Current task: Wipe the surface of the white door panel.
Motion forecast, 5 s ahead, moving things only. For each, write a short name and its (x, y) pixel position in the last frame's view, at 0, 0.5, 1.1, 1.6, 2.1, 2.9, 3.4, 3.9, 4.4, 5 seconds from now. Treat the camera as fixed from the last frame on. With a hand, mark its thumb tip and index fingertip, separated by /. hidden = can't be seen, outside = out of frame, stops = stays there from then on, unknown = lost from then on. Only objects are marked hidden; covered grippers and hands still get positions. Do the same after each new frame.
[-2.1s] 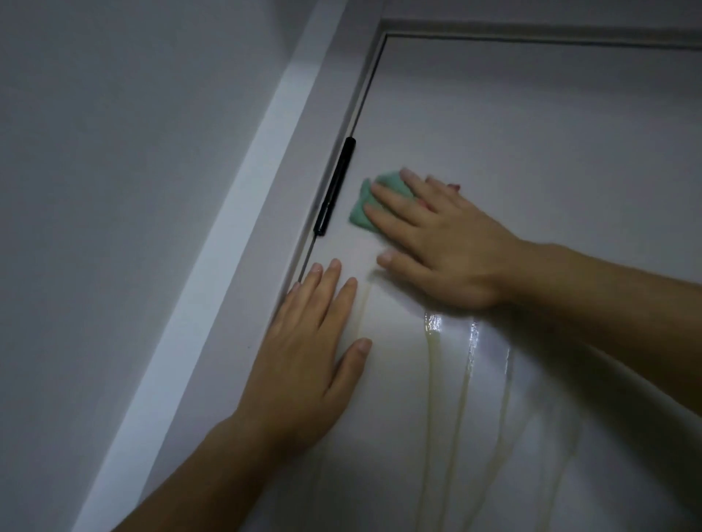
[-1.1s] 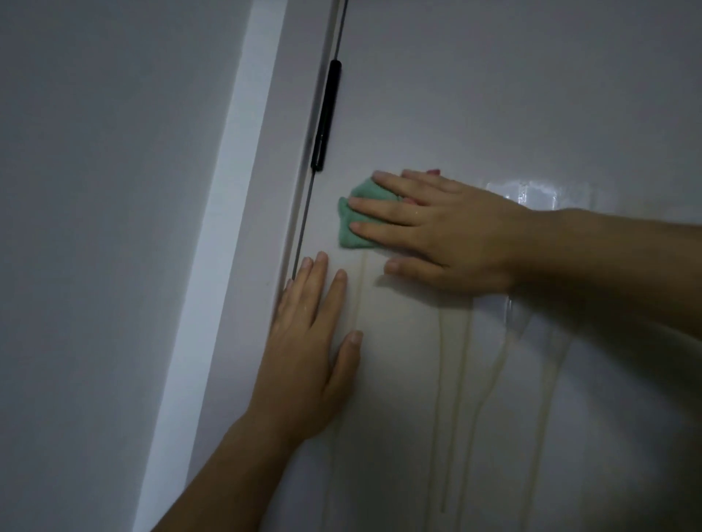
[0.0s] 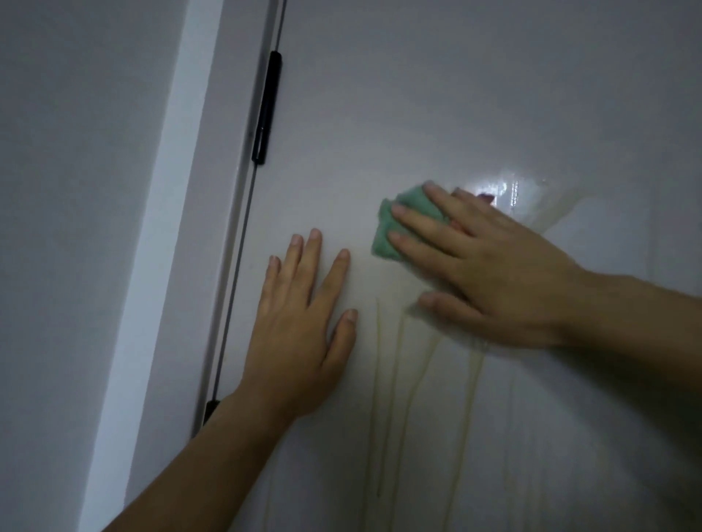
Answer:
green cleaning cloth: (412, 223) (463, 261) (625, 137) (680, 143) outside outside outside outside outside outside
left hand: (348, 305)/(339, 247) (393, 285)/(385, 228) (461, 292)/(449, 236) (490, 290)/(470, 236) (593, 327)/(572, 264) outside outside outside outside outside
right hand: (419, 289)/(398, 226) (473, 330)/(445, 264) (606, 197)/(600, 131) (646, 205)/(650, 138) outside outside outside outside outside outside

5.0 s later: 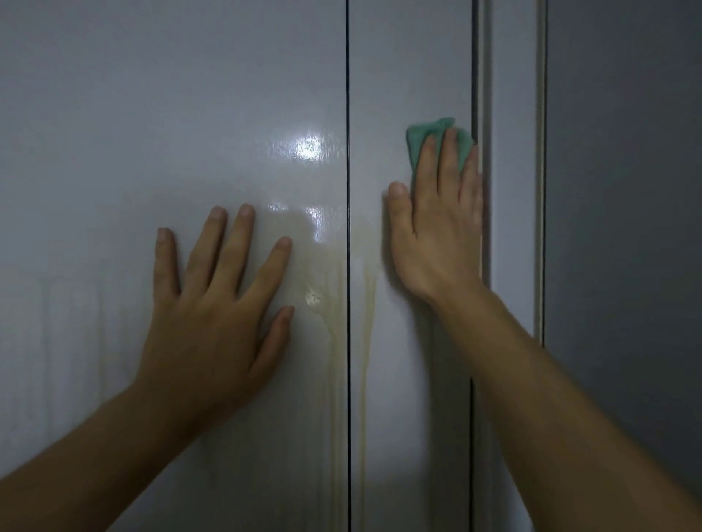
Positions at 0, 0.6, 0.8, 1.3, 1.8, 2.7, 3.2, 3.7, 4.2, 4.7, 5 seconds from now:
green cleaning cloth: (440, 151) (333, 287) (392, 215) (325, 242) (230, 300) (43, 316) outside outside outside outside outside
left hand: (284, 301)/(271, 236) (254, 319)/(244, 256) (231, 332)/(223, 268) (226, 337)/(222, 265) (155, 357)/(152, 284) outside outside outside outside outside outside
right hand: (401, 184)/(439, 137) (308, 355)/(321, 286) (359, 264)/(386, 206) (287, 302)/(313, 233) (212, 372)/(214, 296) (24, 404)/(13, 318) outside outside outside outside outside

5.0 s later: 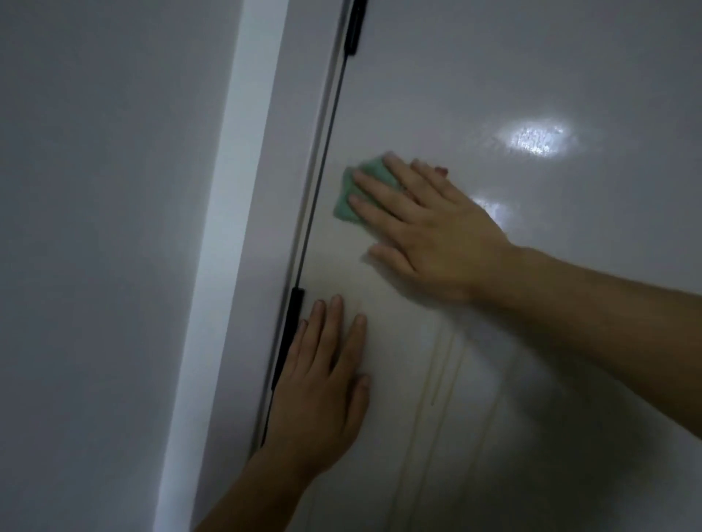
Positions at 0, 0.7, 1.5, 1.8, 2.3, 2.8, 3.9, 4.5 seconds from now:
green cleaning cloth: (373, 190) (382, 294) (487, 377) (599, 311) (624, 378) (699, 430) outside outside
left hand: (363, 369)/(356, 313) (360, 380)/(344, 323) (403, 379)/(394, 321) (464, 394)/(464, 333) (540, 420)/(544, 360) (622, 438)/(624, 375) outside outside
right hand: (372, 242)/(361, 190) (386, 348)/(365, 293) (480, 437)/(468, 373) (557, 366)/(582, 303) (587, 428)/(611, 365) (668, 487)/(676, 420) outside outside

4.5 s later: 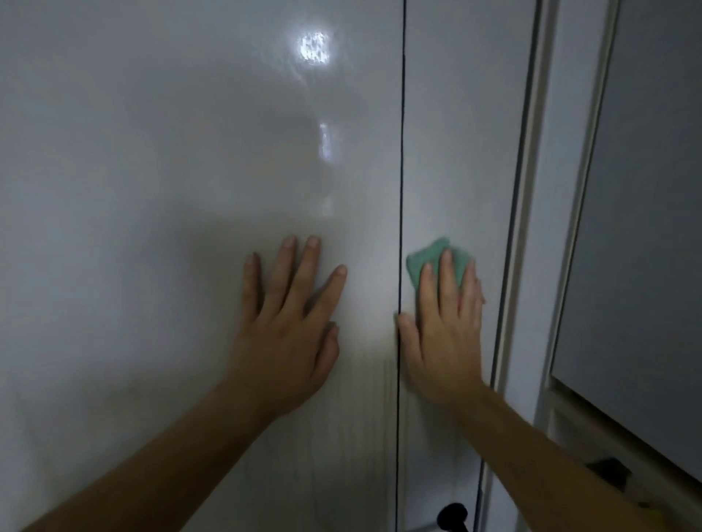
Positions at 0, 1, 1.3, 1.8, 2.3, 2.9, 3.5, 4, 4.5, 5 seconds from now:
green cleaning cloth: (440, 270) (390, 340) (366, 360) (390, 378) (329, 336) (225, 333) (168, 408) (65, 384) outside outside
left hand: (330, 318)/(330, 263) (309, 365)/(310, 305) (309, 391)/(308, 330) (291, 408)/(291, 347) (237, 428)/(234, 366) (155, 453)/(146, 388) (52, 471)/(38, 407) (0, 482)/outside outside outside
right hand: (403, 307)/(429, 260) (373, 380)/(376, 334) (345, 403)/(348, 357) (363, 423)/(373, 373) (319, 377)/(314, 331) (214, 385)/(207, 330) (169, 458)/(142, 413) (73, 432)/(40, 383) outside outside

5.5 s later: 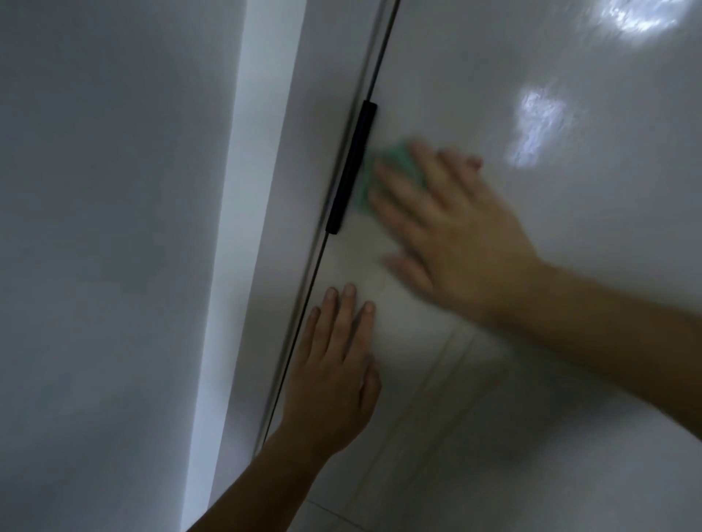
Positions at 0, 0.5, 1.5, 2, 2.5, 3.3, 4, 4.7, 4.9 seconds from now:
green cleaning cloth: (398, 179) (436, 327) (378, 316) (356, 329) (448, 324) (654, 403) (542, 478) outside (634, 505)
left hand: (371, 357)/(363, 301) (377, 366)/(358, 312) (347, 397)/(344, 358) (328, 419)/(326, 378) (352, 421)/(351, 382) (439, 448)/(448, 400) (476, 477)/(492, 430) (525, 495)/(545, 449) (548, 507)/(569, 458)
right hand: (388, 246)/(383, 179) (435, 378)/(427, 319) (371, 356)/(364, 304) (342, 360)/(341, 299) (415, 349)/(440, 294) (598, 417)/(648, 369) (504, 496)/(528, 461) (657, 477)/outside (588, 518)/(628, 485)

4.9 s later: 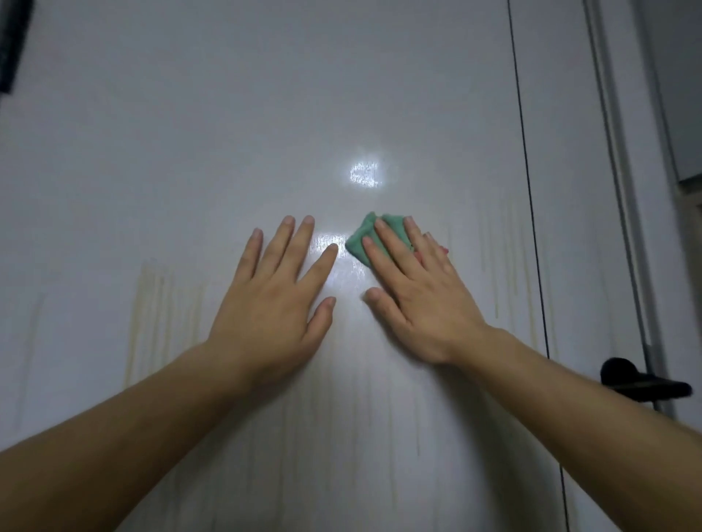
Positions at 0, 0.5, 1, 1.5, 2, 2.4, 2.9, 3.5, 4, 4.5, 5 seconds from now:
green cleaning cloth: (382, 239) (449, 204) (534, 171) (570, 165) (573, 218) (595, 263) (606, 306) (604, 324) (555, 289) (472, 276) (506, 263)
left hand: (330, 294)/(328, 245) (356, 293)/(345, 246) (418, 283)/(411, 240) (465, 254)/(450, 213) (463, 259)/(450, 211) (448, 291)/(434, 247) (429, 322)/(423, 269) (431, 323)/(424, 272) (410, 327)/(410, 277) (403, 328)/(408, 277) (391, 371)/(398, 316)
right hand: (370, 287)/(372, 231) (430, 240)/(440, 191) (498, 186)/(527, 157) (534, 176)/(564, 149) (541, 232)/(571, 202) (548, 251)/(594, 250) (562, 277)/(606, 294) (570, 281)/(605, 318) (509, 272)/(554, 274) (439, 306)/(463, 258) (468, 284)/(498, 244)

